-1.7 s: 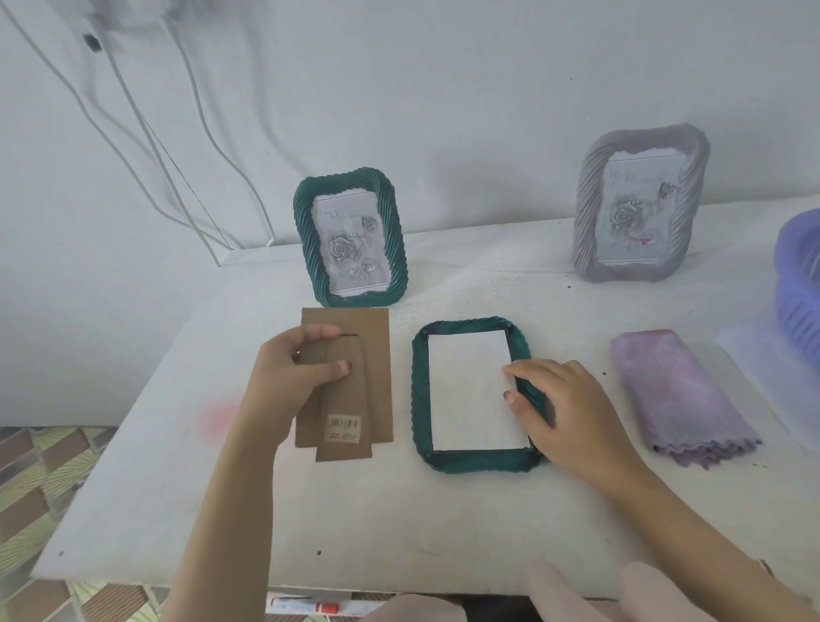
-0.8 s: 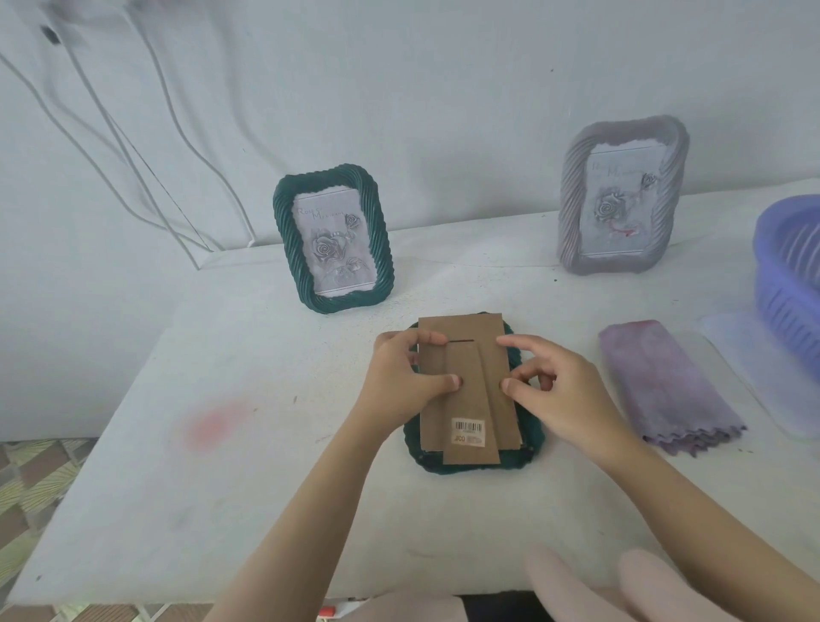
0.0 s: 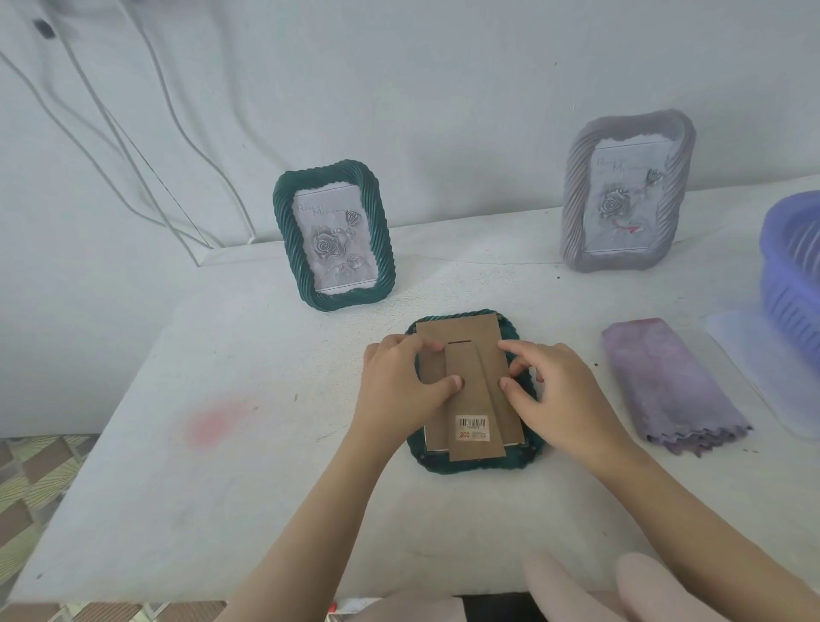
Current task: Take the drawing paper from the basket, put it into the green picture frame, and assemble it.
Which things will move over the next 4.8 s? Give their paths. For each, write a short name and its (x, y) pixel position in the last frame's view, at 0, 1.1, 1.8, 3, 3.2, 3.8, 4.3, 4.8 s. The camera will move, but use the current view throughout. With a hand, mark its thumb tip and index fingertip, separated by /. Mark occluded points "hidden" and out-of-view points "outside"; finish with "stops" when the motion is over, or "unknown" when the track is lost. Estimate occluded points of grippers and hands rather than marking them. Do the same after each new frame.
left hand: (459, 374)/(443, 342) (469, 406)/(419, 315) (468, 411)/(421, 311) (467, 409)/(428, 319) (469, 409)/(448, 325) (438, 467)/(469, 380) (442, 452)/(469, 383) (446, 450)/(459, 391)
right hand: (502, 377)/(494, 338) (497, 365)/(498, 323) (492, 347)/(494, 307) (493, 347)/(489, 314) (491, 349)/(490, 316) (518, 451)/(501, 388) (518, 459)/(492, 389) (513, 452)/(497, 412)

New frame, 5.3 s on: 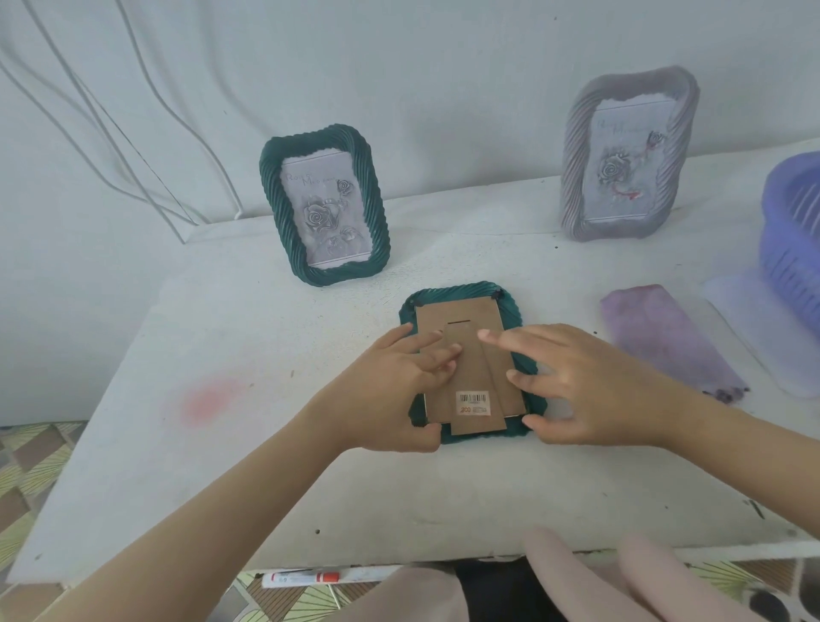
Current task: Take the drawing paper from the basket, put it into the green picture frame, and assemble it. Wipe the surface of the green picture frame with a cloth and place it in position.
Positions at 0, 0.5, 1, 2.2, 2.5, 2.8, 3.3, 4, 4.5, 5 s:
green picture frame with leaf drawing: (471, 362) (470, 362) (470, 361) (454, 349) (476, 346) (481, 355) stops
purple cloth: (668, 341) (668, 341) (668, 341) (668, 341) (668, 341) (668, 341) (670, 344) (510, 373) (512, 357) (535, 334)
left hand: (437, 426)/(449, 370) (439, 414)/(454, 353) (436, 406)/(452, 350) (386, 346)/(381, 296) (417, 359)/(409, 316) (430, 369)/(422, 341) (459, 411)/(435, 324) stops
right hand: (524, 417)/(524, 394) (524, 414)/(505, 380) (526, 381)/(508, 355) (510, 344)/(510, 304) (529, 351)/(540, 294) (524, 356)/(547, 305) (624, 341)/(620, 309) (497, 361)/(481, 349) (474, 384)/(467, 386) (582, 280)/(553, 282)

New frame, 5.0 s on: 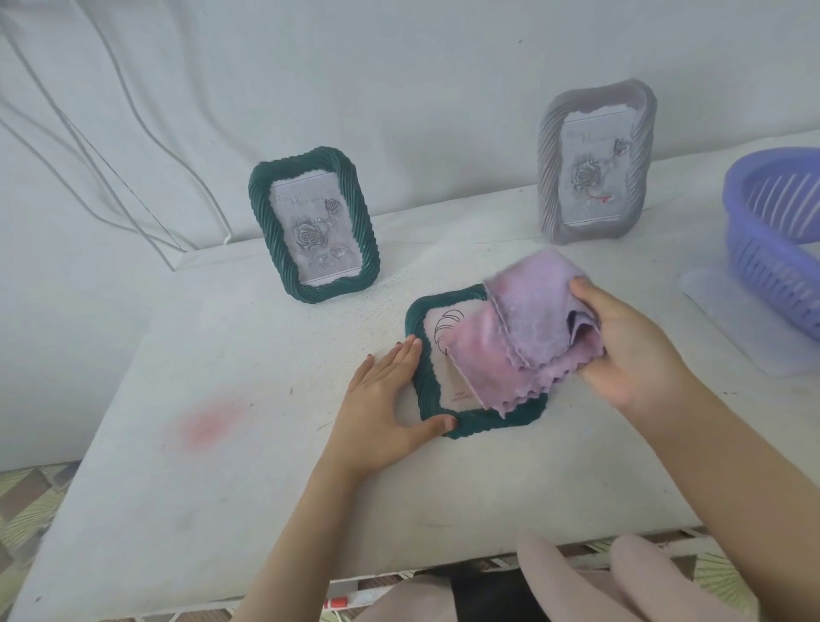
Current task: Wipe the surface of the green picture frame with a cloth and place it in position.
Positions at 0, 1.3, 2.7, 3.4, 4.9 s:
green picture frame with leaf drawing: (474, 362) (466, 361) (476, 360) (472, 362) (469, 224)
purple cloth: (525, 332) (468, 337) (558, 323) (595, 354) (595, 354)
left hand: (457, 418)/(423, 330) (457, 418)/(420, 332) (457, 420)/(419, 332) (458, 418)/(416, 326) (418, 243)/(400, 158)
right hand: (565, 279)/(538, 283) (456, 367)/(440, 330) (551, 322)/(544, 318) (516, 343)/(522, 336) (546, 136)/(513, 117)

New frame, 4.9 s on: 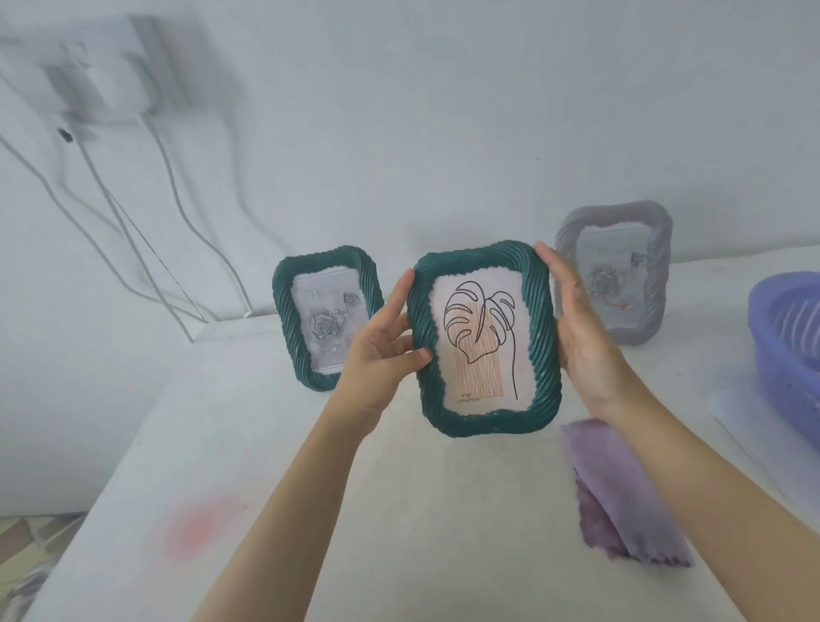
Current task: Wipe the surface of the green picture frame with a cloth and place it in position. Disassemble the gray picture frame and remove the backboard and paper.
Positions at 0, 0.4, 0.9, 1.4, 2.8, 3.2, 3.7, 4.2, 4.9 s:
green picture frame with leaf drawing: (484, 339) (470, 286) (471, 297) stops
gray picture frame: (615, 272) (615, 272) (615, 272) (615, 272) (622, 369) (525, 418) (484, 494) (482, 501) (484, 502)
brown cardboard backboard: hidden hidden hidden hidden (658, 372) (545, 420) (482, 487) (478, 500) (480, 501)
white paper with rose print: (615, 274) (615, 274) (615, 274) (615, 274) (603, 383) hidden hidden hidden hidden
left hand: (431, 355)/(418, 272) (423, 304)/(415, 229) (428, 308)/(423, 238) (467, 314)/(493, 253) (624, 326)/(578, 248) (470, 390)/(495, 339) (420, 447)/(435, 409) (480, 505)/(420, 407) (477, 513)/(420, 422)
right hand: (562, 276)/(530, 245) (526, 225)/(504, 208) (524, 245)/(508, 225) (605, 286)/(613, 241) (631, 393)/(702, 299) (668, 410)/(653, 355) (547, 476)/(539, 421) (532, 478)/(528, 423) (489, 527)/(500, 410)

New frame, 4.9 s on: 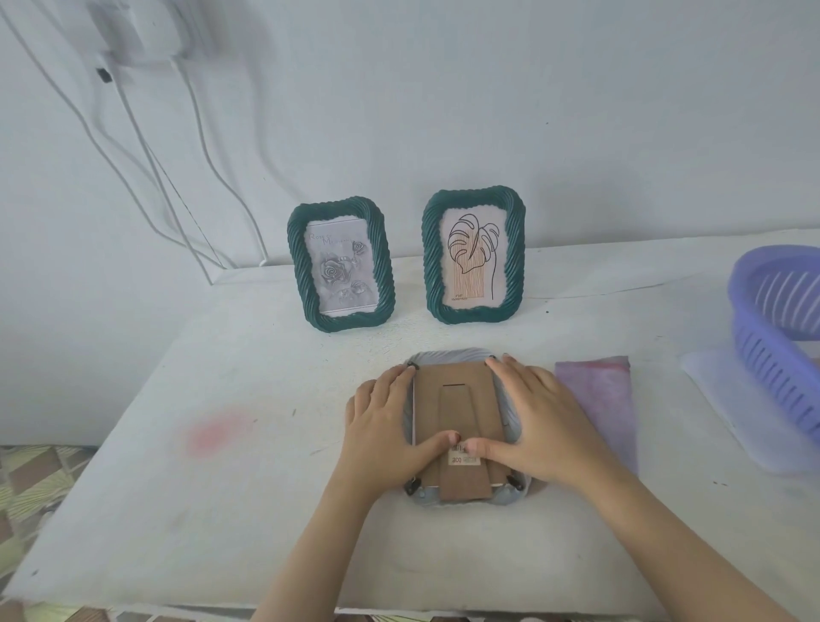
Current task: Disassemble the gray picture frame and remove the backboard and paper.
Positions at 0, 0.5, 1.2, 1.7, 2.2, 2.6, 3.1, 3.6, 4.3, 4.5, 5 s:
brown cardboard backboard: (461, 428) (460, 428) (460, 426) (460, 426) (460, 426) (461, 428) (459, 422) (457, 418) (379, 394) (335, 416) (337, 424)
left hand: (456, 432)/(413, 360) (457, 433)/(416, 353) (447, 494)/(429, 415) (433, 507)/(430, 461) (431, 503)/(433, 492) (431, 474)/(430, 454) (458, 489)/(423, 396) (455, 489)/(443, 420) (365, 454)/(364, 387) (319, 467)/(323, 401) (332, 444)/(350, 393)
right hand: (465, 443)/(487, 352) (467, 423)/(485, 354) (500, 495)/(489, 427) (514, 503)/(503, 466) (513, 503)/(502, 487) (503, 473)/(497, 419) (494, 441)/(503, 390) (511, 453)/(505, 399) (500, 453)/(494, 412) (501, 453)/(493, 413) (505, 444)/(498, 407)

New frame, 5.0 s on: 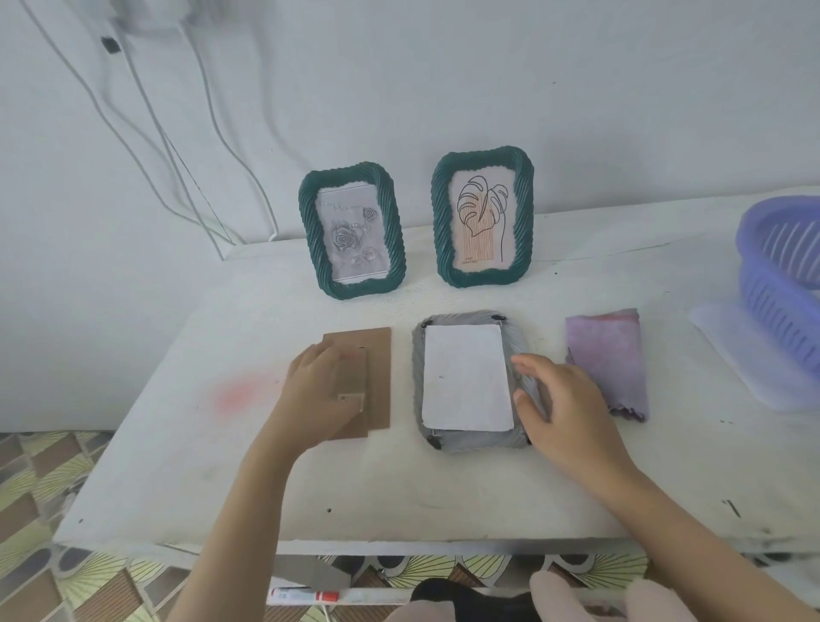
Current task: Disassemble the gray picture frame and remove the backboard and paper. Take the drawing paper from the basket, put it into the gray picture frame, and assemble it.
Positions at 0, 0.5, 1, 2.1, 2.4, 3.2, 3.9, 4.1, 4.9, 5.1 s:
white paper with rose print: (466, 377) (467, 372) (470, 369) (620, 318) (700, 314) (790, 354) (771, 369) (772, 370) outside outside
purple plastic basket: (784, 282) (784, 282) (784, 282) (784, 282) outside outside outside outside outside outside
left hand: (353, 397)/(368, 349) (436, 407)/(432, 344) (443, 410)/(436, 340) (578, 323)/(598, 291) (655, 325)/(679, 288) (743, 356)/(758, 332) (755, 362)/(744, 333) (760, 360)/(744, 330) outside outside
right hand: (519, 392)/(512, 358) (491, 366)/(497, 331) (494, 367)/(505, 329) (752, 319)/(728, 300) outside outside outside outside outside outside

